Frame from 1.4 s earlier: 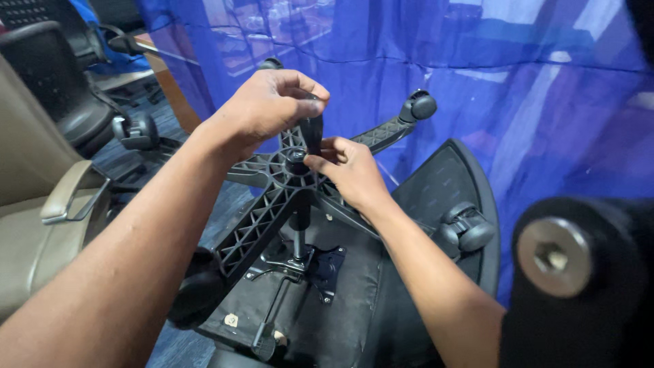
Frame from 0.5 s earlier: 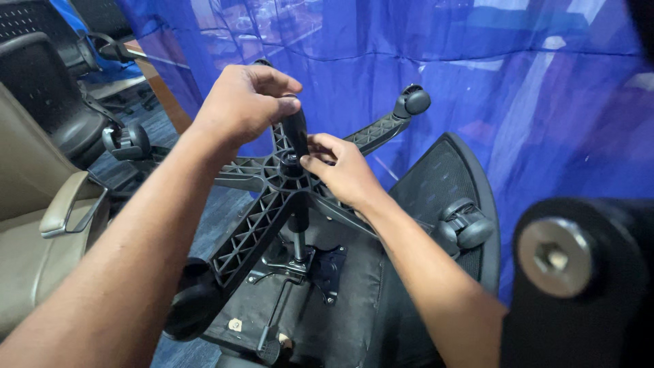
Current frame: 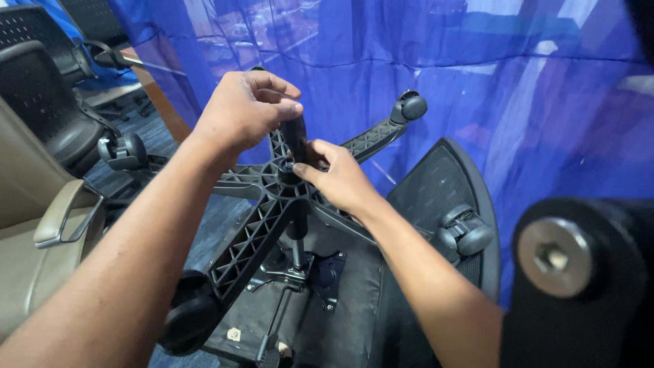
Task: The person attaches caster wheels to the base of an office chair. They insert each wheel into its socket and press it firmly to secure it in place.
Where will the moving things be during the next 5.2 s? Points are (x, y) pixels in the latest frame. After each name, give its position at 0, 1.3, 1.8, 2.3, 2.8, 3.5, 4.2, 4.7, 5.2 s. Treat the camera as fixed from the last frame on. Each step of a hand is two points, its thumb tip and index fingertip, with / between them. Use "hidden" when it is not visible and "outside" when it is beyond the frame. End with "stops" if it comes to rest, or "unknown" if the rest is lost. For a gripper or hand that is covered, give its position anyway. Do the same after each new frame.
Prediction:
black-handled screwdriver: (295, 138) (297, 138) (302, 142) (304, 145) (307, 146) (313, 145) (304, 145) (303, 144) (301, 140)
left hand: (295, 112)/(294, 100) (304, 103)/(289, 103) (306, 111)/(293, 106) (300, 118)/(288, 114) (311, 112)/(300, 103) (316, 121)/(330, 101) (305, 112)/(300, 110) (299, 112)/(294, 103) (299, 115)/(300, 102)
right hand: (293, 168)/(292, 153) (292, 169)/(302, 162) (298, 169)/(302, 159) (303, 176)/(311, 166) (298, 178)/(304, 168) (307, 179)/(301, 165) (309, 186)/(311, 176) (307, 185)/(313, 174) (299, 172)/(309, 157)

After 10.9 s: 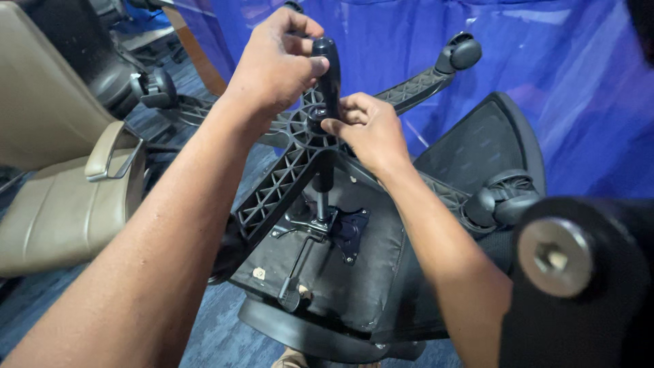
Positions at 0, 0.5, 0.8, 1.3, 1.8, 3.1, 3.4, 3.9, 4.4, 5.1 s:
black-handled screwdriver: (330, 87) (324, 89) (327, 88) (325, 93) (326, 91) (335, 86) (337, 94) (331, 87) (344, 94) (318, 89)
left hand: (328, 62)/(321, 33) (318, 53)/(331, 37) (330, 54)/(336, 37) (334, 51)/(331, 44) (329, 58)/(327, 46) (342, 47)/(348, 28) (353, 53)/(344, 58) (328, 56)/(337, 44) (332, 73)/(354, 32) (326, 61)/(323, 47)
right hand: (324, 124)/(330, 109) (326, 123)/(320, 109) (321, 126)/(332, 107) (322, 128)/(333, 109) (320, 124)/(332, 108) (332, 117)/(333, 102) (324, 115)/(345, 110) (324, 120)/(339, 112) (320, 129)/(314, 122) (315, 127)/(336, 117)

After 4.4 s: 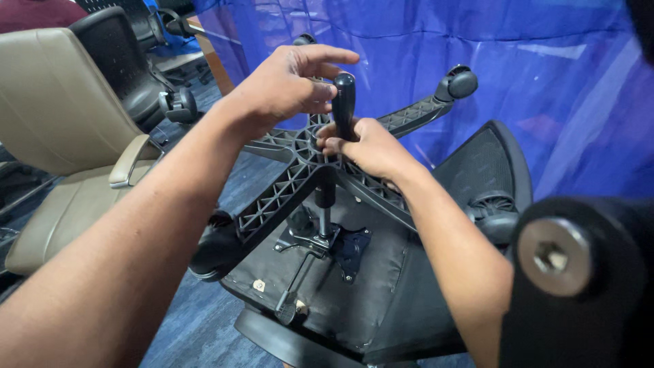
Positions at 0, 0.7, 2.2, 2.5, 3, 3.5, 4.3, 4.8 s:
black-handled screwdriver: (344, 112) (322, 108) (327, 91) (329, 84) (338, 80) (365, 64) (417, 67) (426, 85)
five-legged chair base with casters: (323, 148) (323, 148) (323, 148) (323, 148) (323, 148) (322, 121) (305, 129) (314, 133)
left hand: (332, 93)/(354, 59) (329, 83)/(328, 71) (317, 73)/(332, 52) (336, 64)/(345, 51) (335, 67)/(354, 51) (289, 182)/(306, 160) (232, 149)/(263, 155) (261, 134)/(275, 137)
right hand: (322, 143)/(318, 137) (319, 142)/(339, 134) (331, 112)/(334, 108) (318, 108)/(339, 113) (314, 104)/(323, 91) (352, 68)/(361, 66) (407, 76)/(417, 58) (419, 92)/(416, 82)

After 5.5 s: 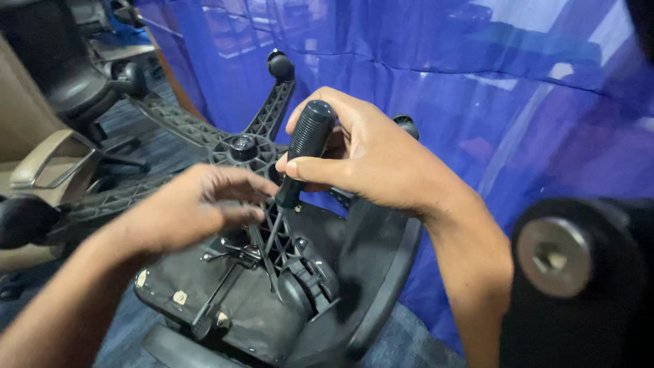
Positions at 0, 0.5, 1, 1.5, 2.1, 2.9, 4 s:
black-handled screwdriver: (301, 158) (292, 169) (277, 183) (277, 191) (252, 193) (219, 231) (228, 250)
left hand: (256, 218)/(276, 196) (280, 247)/(291, 246) (272, 256)/(273, 255) (268, 255)/(263, 231) (258, 202)/(255, 154) (246, 201)/(203, 191) (258, 224)/(258, 203)
right hand: (292, 169)/(290, 134) (282, 186)/(287, 147) (265, 201)/(262, 172) (263, 218)/(260, 195) (251, 245)/(229, 224) (227, 276)/(211, 241) (236, 281)/(224, 249)

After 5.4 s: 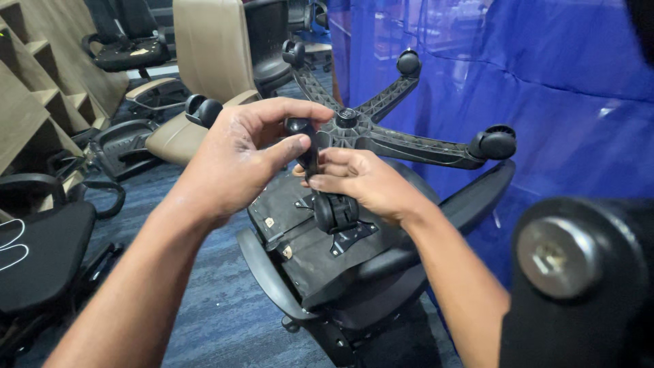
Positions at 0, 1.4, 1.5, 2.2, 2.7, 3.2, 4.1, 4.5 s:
black-handled screwdriver: (306, 151) (312, 134) (316, 130) (324, 143) (323, 142) (316, 135) stops
left hand: (307, 147)/(325, 119) (334, 136)/(319, 111) (334, 134)/(331, 99) (334, 134)/(331, 102) (327, 140)/(327, 100) (332, 143)/(328, 112) (332, 139)/(323, 108) (337, 142)/(323, 118)
right hand: (313, 182)/(301, 163) (318, 175)/(318, 149) (321, 172)/(321, 154) (328, 176)/(319, 158) (323, 173)/(314, 154) (314, 173)/(314, 150) (314, 169)/(328, 146) (319, 178)/(326, 154)

